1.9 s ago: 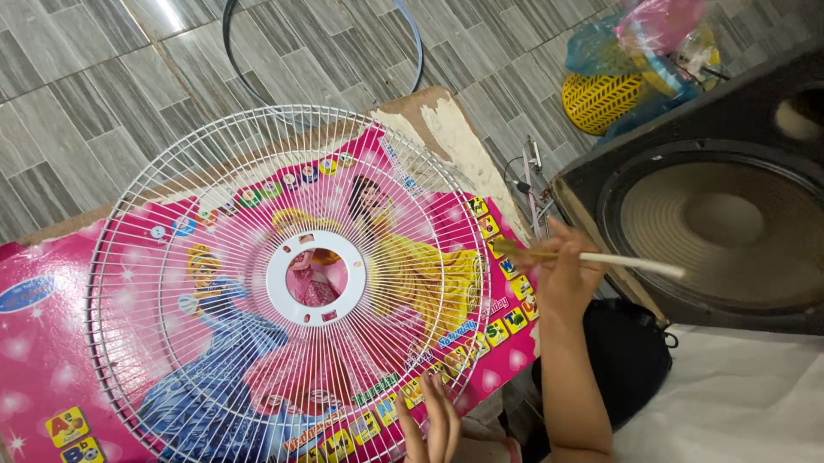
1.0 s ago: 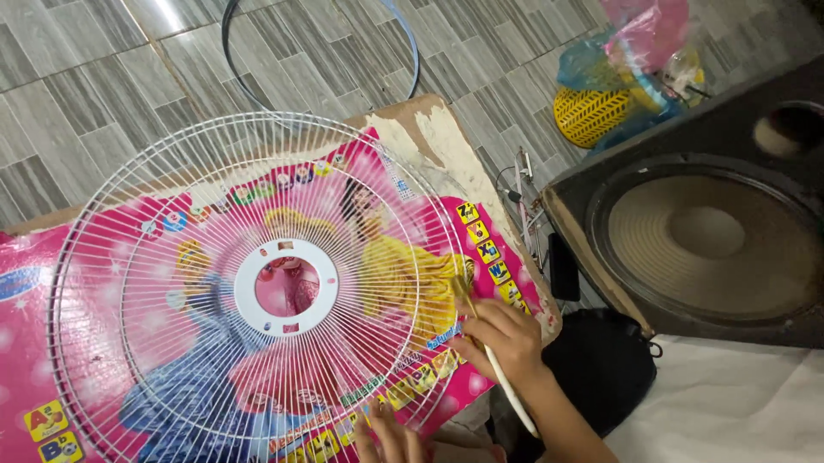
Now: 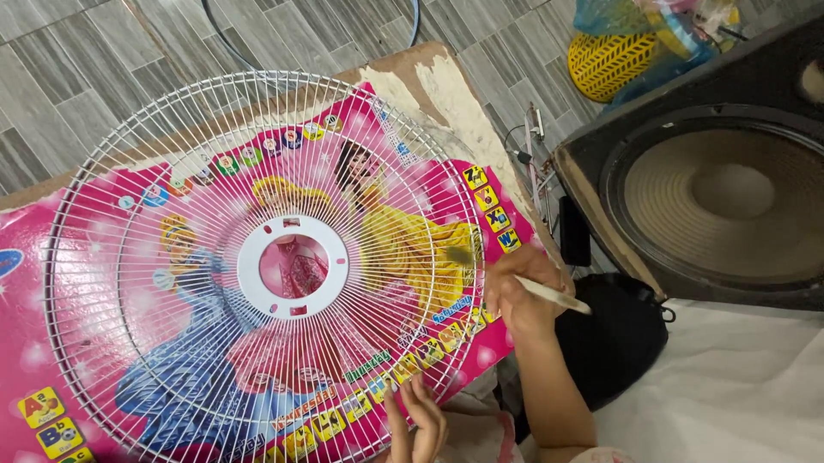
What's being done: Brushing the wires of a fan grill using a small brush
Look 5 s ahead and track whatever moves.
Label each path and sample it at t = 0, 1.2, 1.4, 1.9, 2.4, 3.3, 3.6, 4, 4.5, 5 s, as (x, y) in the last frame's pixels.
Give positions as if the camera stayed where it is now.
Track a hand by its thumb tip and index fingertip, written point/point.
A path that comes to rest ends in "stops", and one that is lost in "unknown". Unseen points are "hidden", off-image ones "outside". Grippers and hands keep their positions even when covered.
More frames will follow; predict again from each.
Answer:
small white-handled brush: (519, 280) (508, 325) (507, 311) (510, 316) (519, 296) (527, 281) (530, 271) (489, 312) (512, 286) (519, 274)
right hand: (506, 285)/(504, 271) (510, 334)/(494, 334) (504, 319)/(497, 315) (504, 307)/(495, 322) (514, 271)/(516, 294) (534, 249)/(526, 270) (541, 239)/(525, 262) (482, 293)/(476, 312) (510, 258)/(497, 286) (530, 240)/(515, 267)

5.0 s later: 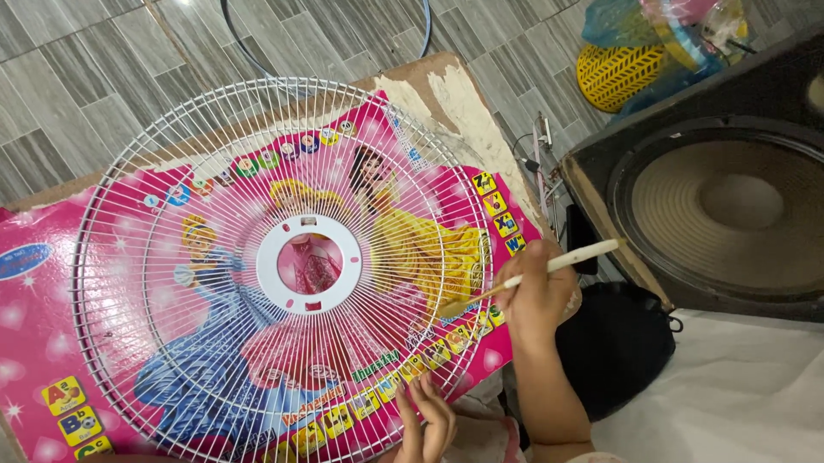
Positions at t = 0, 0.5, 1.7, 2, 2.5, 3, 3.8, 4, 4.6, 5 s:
small white-handled brush: (525, 277) (554, 268) (516, 290) (521, 285) (527, 275) (529, 263) (513, 283) (504, 295) (500, 293) (533, 253)
left hand: (419, 383)/(428, 379) (418, 384)/(428, 380) (424, 389)/(430, 371) (427, 386)/(427, 371) (423, 388)/(430, 371) (434, 384)/(433, 379) stops
right hand: (537, 243)/(522, 269) (577, 245)/(556, 263) (499, 304)/(496, 310) (493, 298)/(501, 306) (498, 274)/(506, 295) (509, 251)/(513, 265) (495, 294)/(492, 293) (477, 297)/(482, 314) (485, 283)/(485, 293) (510, 238)/(505, 260)

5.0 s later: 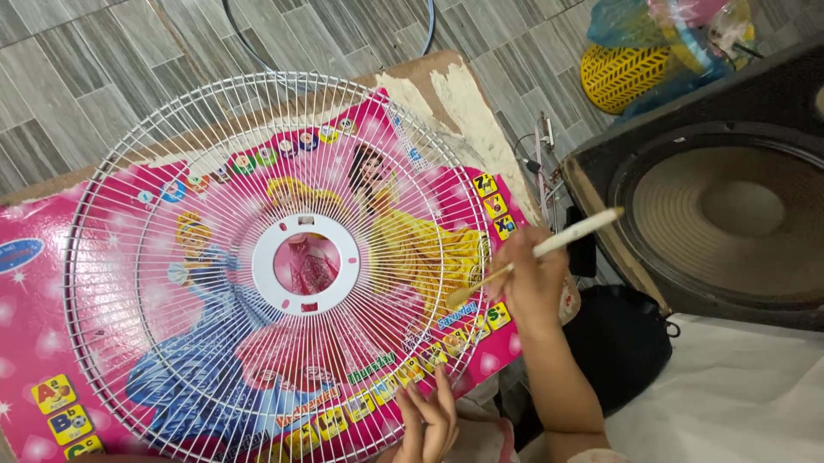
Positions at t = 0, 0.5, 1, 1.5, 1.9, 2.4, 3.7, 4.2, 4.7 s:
round white wire fan grill: (306, 264) (305, 265) (297, 254) (287, 259) (284, 258) (286, 263) (288, 259) (291, 258) (293, 254)
small white-handled brush: (536, 253) (524, 256) (569, 273) (565, 288) (500, 305) (540, 263) (504, 288) (496, 298) (542, 247)
left hand: (435, 390)/(427, 372) (435, 389)/(433, 371) (422, 389)/(443, 368) (395, 404)/(415, 392) (416, 394)/(435, 366) (427, 397)/(428, 377) stops
right hand: (513, 238)/(508, 260) (502, 243)/(496, 256) (569, 262)/(555, 275) (563, 293)/(543, 286) (487, 319)/(476, 329) (517, 270)/(511, 279) (487, 300)/(481, 309) (479, 313)/(473, 318) (517, 240)/(509, 259)

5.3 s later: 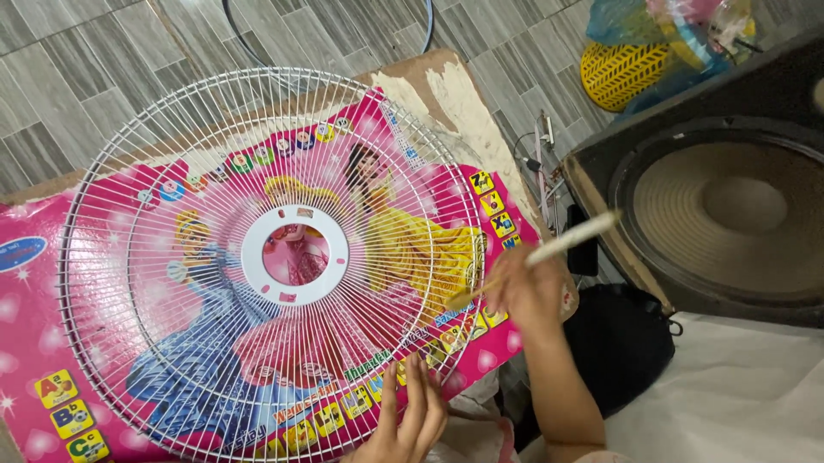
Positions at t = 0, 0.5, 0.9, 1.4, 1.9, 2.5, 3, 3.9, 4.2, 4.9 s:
round white wire fan grill: (295, 255) (296, 252) (297, 253) (299, 253) (301, 254) (303, 253) (300, 253) (274, 265) stops
small white-handled brush: (532, 258) (527, 250) (507, 279) (535, 252) (522, 253) (523, 259) (557, 276) (492, 367) (512, 342) (491, 346)
left hand: (416, 389)/(430, 372) (419, 391)/(433, 370) (428, 382)/(429, 373) (420, 389)/(435, 372) (419, 390)/(433, 372) (420, 389)/(433, 372) (414, 389)/(429, 371) (401, 403)/(403, 380) (393, 396)/(405, 383) (404, 393)/(403, 385)
right hand: (509, 255)/(506, 278) (501, 249)/(494, 266) (484, 293)/(478, 303) (510, 250)/(499, 268) (502, 255)/(490, 275) (498, 260)/(487, 275) (539, 276)/(509, 254) (462, 358)/(459, 336) (501, 349)/(485, 357) (479, 361)/(477, 357)

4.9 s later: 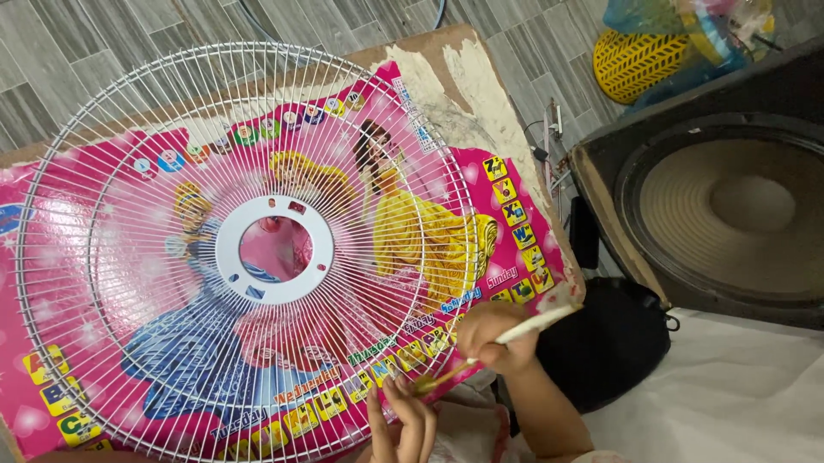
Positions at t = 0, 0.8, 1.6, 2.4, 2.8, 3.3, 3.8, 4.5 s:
small white-handled brush: (493, 343) (522, 291) (539, 275) (523, 283) (510, 300) (525, 274) (517, 285) (471, 323)
left hand: (400, 386)/(400, 378) (394, 383)/(404, 375) (412, 383)/(428, 388) (408, 385)/(433, 374) stops
right hand: (480, 359)/(478, 354) (506, 277)/(511, 300) (547, 257)/(531, 278) (513, 265)/(508, 286) (500, 284)/(500, 299) (525, 245)/(516, 276) (508, 264)/(498, 285) (459, 307)/(452, 326)

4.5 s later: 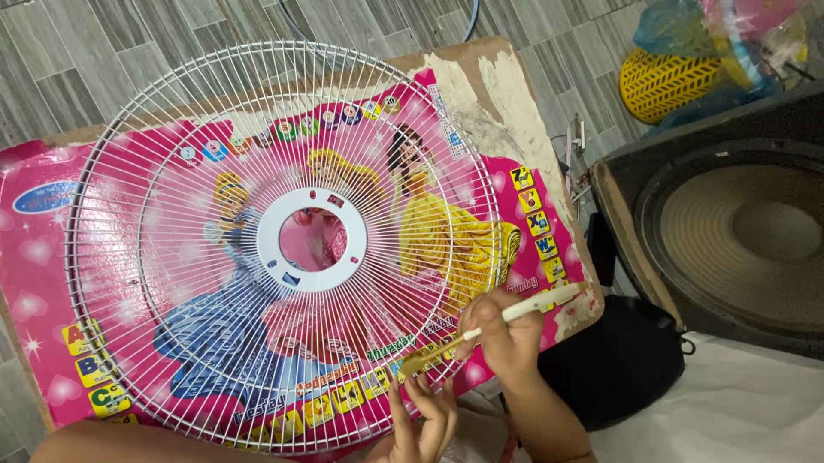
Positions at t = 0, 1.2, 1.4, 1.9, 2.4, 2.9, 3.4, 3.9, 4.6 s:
round white wire fan grill: (312, 239) (313, 241) (313, 239) (312, 238) (317, 239) (322, 228) (342, 232) (343, 232) (350, 226)
small white-handled brush: (491, 325) (514, 308) (502, 326) (560, 295) (572, 290) (565, 280) (521, 371) (488, 417) (524, 375)
left hand: (420, 378)/(443, 375) (432, 386)/(441, 393) (434, 386)/(438, 394) (440, 389)/(437, 395) (390, 311)/(329, 272) (354, 335)/(331, 259) (358, 411)/(415, 288) (339, 445)/(439, 326) (353, 440)/(442, 325)
right hand: (480, 309)/(471, 328) (500, 307)/(500, 316) (489, 323)/(486, 335) (576, 280)/(563, 295) (595, 267)/(574, 287) (608, 269)/(568, 274) (505, 367)/(526, 358) (452, 398)/(479, 409) (508, 354)/(527, 363)

